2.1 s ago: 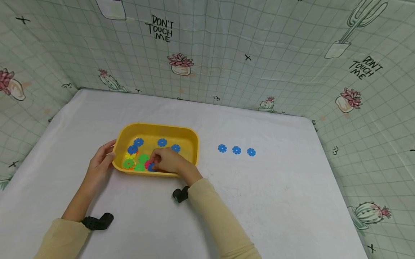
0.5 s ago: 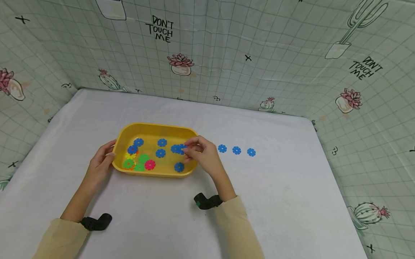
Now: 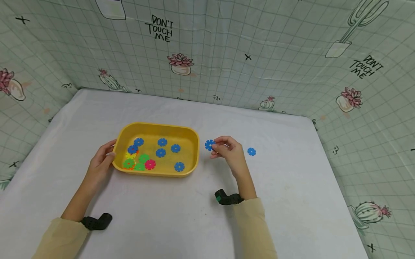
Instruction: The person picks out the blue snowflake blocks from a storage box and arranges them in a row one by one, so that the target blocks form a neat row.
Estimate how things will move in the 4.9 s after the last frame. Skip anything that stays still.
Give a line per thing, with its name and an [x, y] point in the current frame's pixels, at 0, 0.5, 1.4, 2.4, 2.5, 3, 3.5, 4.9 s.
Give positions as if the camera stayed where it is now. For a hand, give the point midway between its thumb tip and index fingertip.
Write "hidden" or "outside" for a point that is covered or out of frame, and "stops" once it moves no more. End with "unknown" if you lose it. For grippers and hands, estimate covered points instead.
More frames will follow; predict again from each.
blue snowflake block: [210, 145] [239, 146] [266, 151] stops
right hand: [215, 143] [243, 144] [269, 149] [269, 152] [269, 152] [270, 150] [244, 148] [164, 148]

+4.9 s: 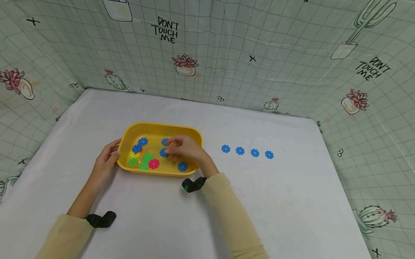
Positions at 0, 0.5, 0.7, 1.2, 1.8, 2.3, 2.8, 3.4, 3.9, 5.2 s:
blue snowflake block: [164, 153] [164, 153] [164, 153] [164, 153] [165, 154] [165, 154] [164, 155] [163, 151] [189, 160] [282, 157]
right hand: [168, 148] [166, 150] [167, 151] [166, 152] [167, 153] [167, 153] [166, 153] [166, 148] [194, 156] [285, 155]

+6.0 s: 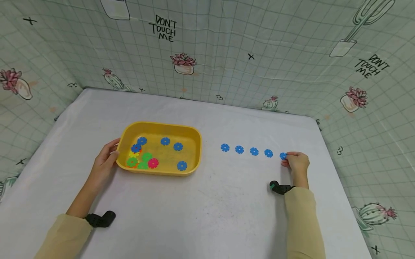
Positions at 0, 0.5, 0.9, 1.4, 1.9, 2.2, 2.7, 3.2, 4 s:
right hand: [287, 154] [287, 155] [288, 151] [258, 145] [217, 145] [195, 146] [180, 151] [178, 160] [183, 166]

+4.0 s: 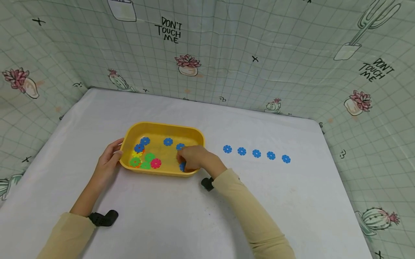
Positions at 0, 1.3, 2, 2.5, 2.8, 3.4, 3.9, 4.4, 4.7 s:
blue snowflake block: [183, 166] [180, 159] [194, 153] [217, 157] [228, 161] stops
right hand: [185, 167] [181, 156] [198, 150] [222, 156] [231, 161] stops

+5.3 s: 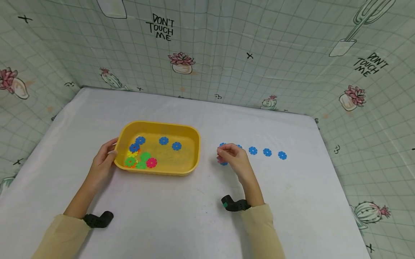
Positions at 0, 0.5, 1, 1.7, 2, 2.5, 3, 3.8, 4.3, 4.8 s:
blue snowflake block: [176, 146] [176, 146] [176, 146] [176, 148] [175, 146] [175, 146] [175, 147] [170, 151] [173, 150] [209, 153]
right hand: [219, 149] [193, 141] [180, 132] [176, 143] [178, 146] [178, 147] [179, 147] [175, 150] [181, 149] [215, 152]

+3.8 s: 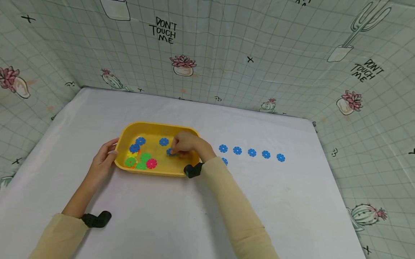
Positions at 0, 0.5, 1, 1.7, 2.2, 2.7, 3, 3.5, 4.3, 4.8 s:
blue snowflake block: [171, 152] [174, 151] [209, 154] [238, 162] stops
right hand: [175, 151] [181, 150] [215, 154] [243, 161] [244, 163] [244, 164] [244, 164] [243, 157] [187, 150] [167, 132]

